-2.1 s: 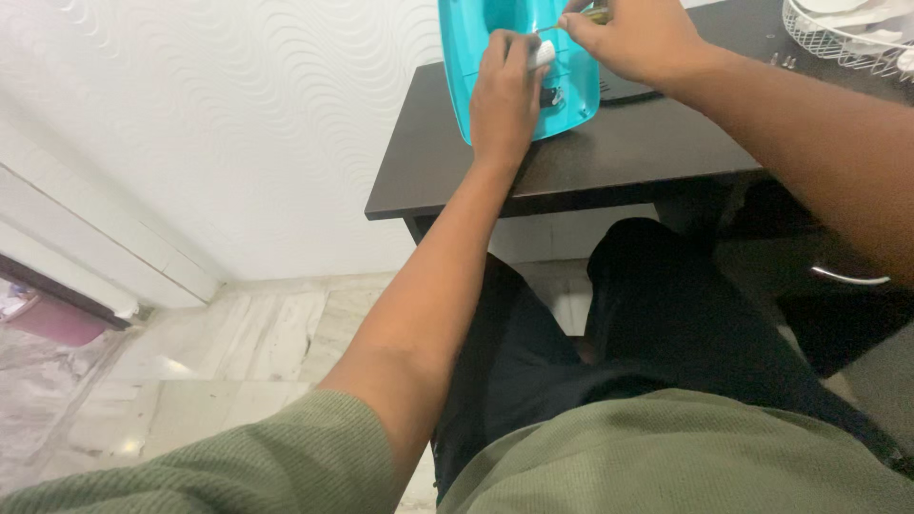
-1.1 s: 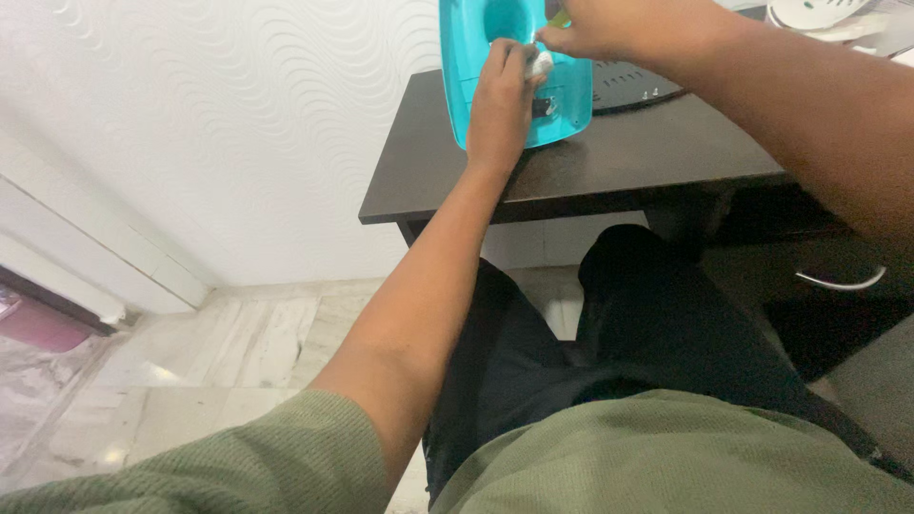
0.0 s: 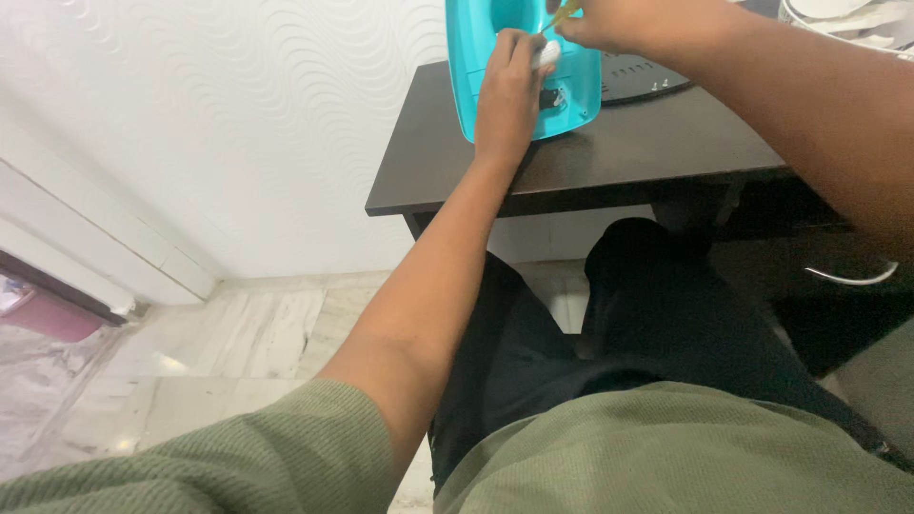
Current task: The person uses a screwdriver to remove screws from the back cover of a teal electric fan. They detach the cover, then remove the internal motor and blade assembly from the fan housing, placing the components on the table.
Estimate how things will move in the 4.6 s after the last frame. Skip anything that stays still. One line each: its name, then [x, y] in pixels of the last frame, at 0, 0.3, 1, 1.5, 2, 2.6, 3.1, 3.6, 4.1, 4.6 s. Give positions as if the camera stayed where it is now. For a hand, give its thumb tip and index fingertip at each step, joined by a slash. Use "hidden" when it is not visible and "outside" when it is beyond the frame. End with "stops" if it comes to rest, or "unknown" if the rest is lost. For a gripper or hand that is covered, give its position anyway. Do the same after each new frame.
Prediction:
yellow screwdriver: [566, 11] [569, 10] [567, 12] [564, 12] [569, 13] [567, 14] [570, 10] [574, 14] [567, 47] [612, 9]
right hand: [559, 21]/[567, 17] [572, 13]/[591, 25] [563, 19]/[590, 17] [560, 23]/[563, 12] [561, 20]/[576, 13] [555, 25]/outside [563, 23]/outside [562, 22]/[584, 22] [575, 58]/[579, 35] [590, 13]/[577, 16]

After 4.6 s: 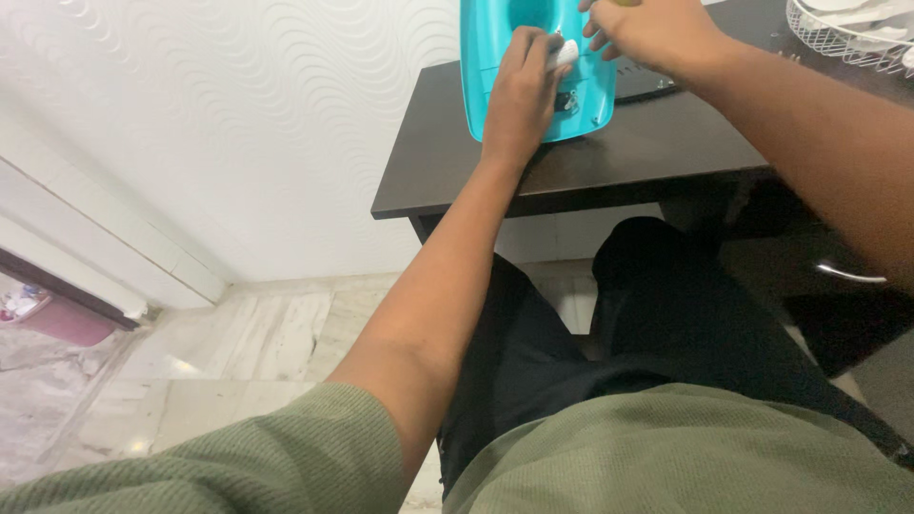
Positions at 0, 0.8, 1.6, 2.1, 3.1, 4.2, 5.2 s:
teal fan base housing: [537, 40] [539, 37] [539, 38] [539, 40] [544, 40] [558, 39] [537, 45]
yellow screwdriver: [620, 3] outside [609, 13] [615, 17] [627, 23] hidden [725, 39]
white capacitor with wires: [563, 56] [559, 57] [559, 54] [569, 59] [589, 66] [579, 65] [562, 64]
left hand: [566, 68]/[559, 40] [566, 68]/[553, 45] [564, 63]/[555, 39] [575, 70]/[564, 45] [596, 78]/[591, 56] [584, 75]/[570, 57] [574, 69]/[557, 45]
right hand: [598, 7]/[584, 10] outside/[581, 9] [613, 6]/[619, 8] outside/[634, 3] [603, 54]/[611, 33] outside/[733, 25] [710, 53]/[712, 45]

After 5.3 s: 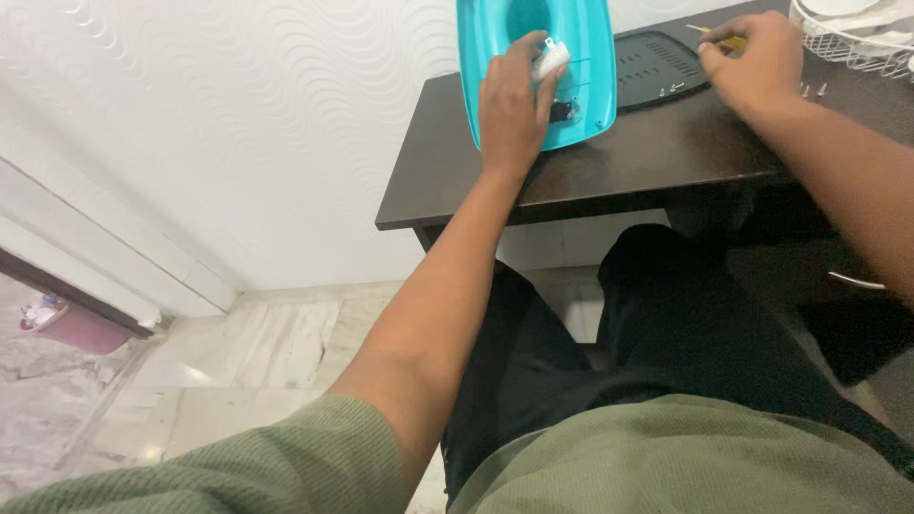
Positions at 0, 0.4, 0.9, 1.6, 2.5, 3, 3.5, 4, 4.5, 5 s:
teal fan base housing: [534, 50] [538, 50] [553, 56] [553, 56] [556, 46] [551, 54] [550, 56] [551, 62] stops
yellow screwdriver: [723, 40] [721, 40] [711, 41] [686, 48] [559, 47] [562, 62] [568, 51] [592, 39] [597, 46] [596, 49]
white capacitor with wires: [551, 61] [551, 74] [562, 96] [562, 96] [558, 86] [557, 97] [558, 87] [568, 70] [572, 79] [566, 79]
left hand: [560, 70]/[541, 37] [557, 82]/[547, 71] [481, 46]/[487, 43] [396, 106]/[428, 77] [520, 75]/[525, 63] [522, 82]/[525, 78] [513, 77]/[520, 82] [497, 83]/[503, 72] [542, 102]/[530, 75] [544, 93]/[545, 77]
right hand: [712, 52]/[715, 49] [706, 55]/[709, 49] [750, 7]/[703, 21] [749, 1]/[678, 32] [574, 91]/[566, 70] [574, 99]/[563, 78] [575, 97]/[567, 76] [584, 88]/[585, 63] [590, 95]/[587, 72] [584, 95]/[587, 76]

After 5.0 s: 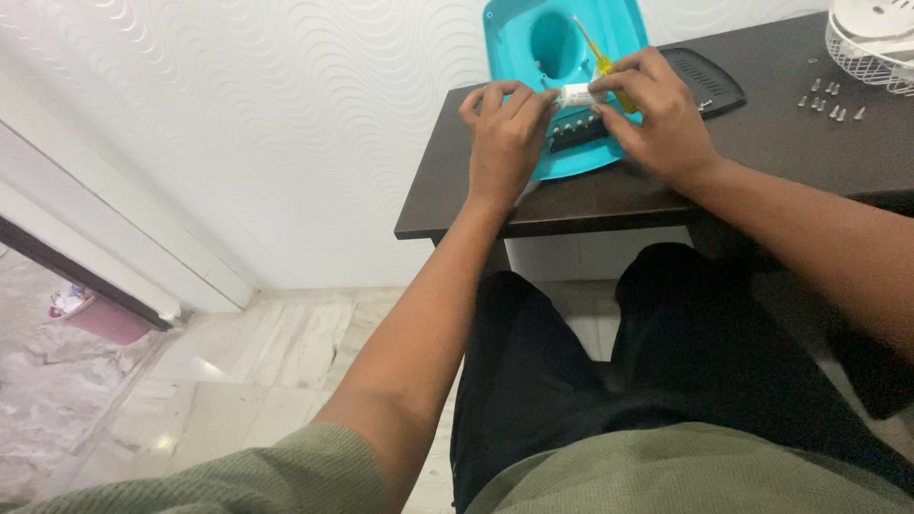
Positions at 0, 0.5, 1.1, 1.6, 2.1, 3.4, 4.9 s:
teal fan base housing: [566, 81] [566, 83] [573, 73] [578, 74] [544, 76] stops
yellow screwdriver: [607, 67] [604, 67] [652, 35] [630, 52] [586, 77] [682, 102] [682, 102]
white capacitor with wires: [577, 96] [576, 103] [623, 56] [608, 80] [560, 96] [584, 88] [600, 149]
black push-button switch block: [577, 134] [577, 134] [577, 134] [577, 134] [577, 134] [577, 134] [558, 121]
left hand: [555, 109]/[556, 94] [549, 104]/[554, 94] [580, 85]/[573, 69] [552, 104]/[540, 103] [503, 97]/[493, 104] [563, 110]/[541, 73] [550, 129]/[560, 99]
right hand: [596, 112]/[599, 92] [587, 129]/[590, 86] [640, 86]/[642, 58] [627, 99]/[626, 77] [598, 118]/[586, 96] [583, 63]/[578, 60] [586, 110]/[595, 112]

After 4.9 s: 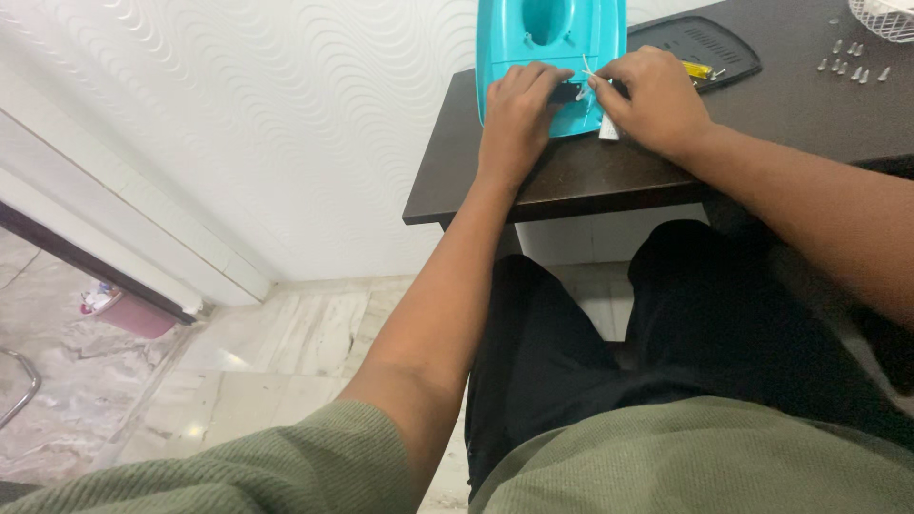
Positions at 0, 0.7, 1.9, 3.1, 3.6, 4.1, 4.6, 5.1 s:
teal fan base housing: [551, 47] [545, 49] [529, 51] stops
white capacitor with wires: [610, 126] [613, 132] [625, 132] [632, 132] stops
black push-button switch block: [563, 93] [556, 86] [544, 74] [561, 90] stops
left hand: [557, 106]/[567, 74] [558, 100]/[534, 26] [534, 73]/[519, 49] [551, 73]/[548, 57] [538, 68]/[543, 55] stops
right hand: [594, 85]/[603, 87] [585, 98]/[601, 85] [591, 86]/[589, 80] stops

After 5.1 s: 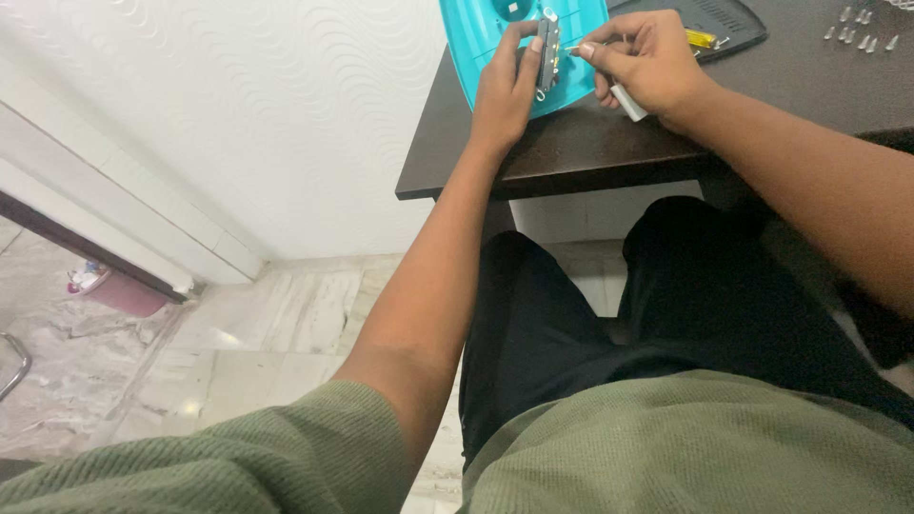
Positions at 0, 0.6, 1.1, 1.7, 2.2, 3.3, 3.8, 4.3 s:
white capacitor with wires: [630, 104] [629, 104] [629, 104] [630, 102] [633, 104] [608, 104] [648, 95] hidden
black push-button switch block: [548, 54] [549, 55] [549, 57] [548, 57] [549, 57] [532, 34] [559, 37] [579, 35]
left hand: [536, 43]/[541, 27] [538, 42]/[542, 28] [538, 44]/[544, 31] [537, 43]/[541, 30] [540, 42]/[538, 29] [556, 40]/[521, 23] [547, 23]/outside [604, 54]/outside
right hand: [586, 51]/[581, 50] [584, 53]/[579, 53] [586, 53]/[580, 51] [586, 50]/[579, 51] [585, 54]/[582, 53] [572, 39]/[571, 40] [618, 22]/[617, 20] [608, 25]/[611, 23]

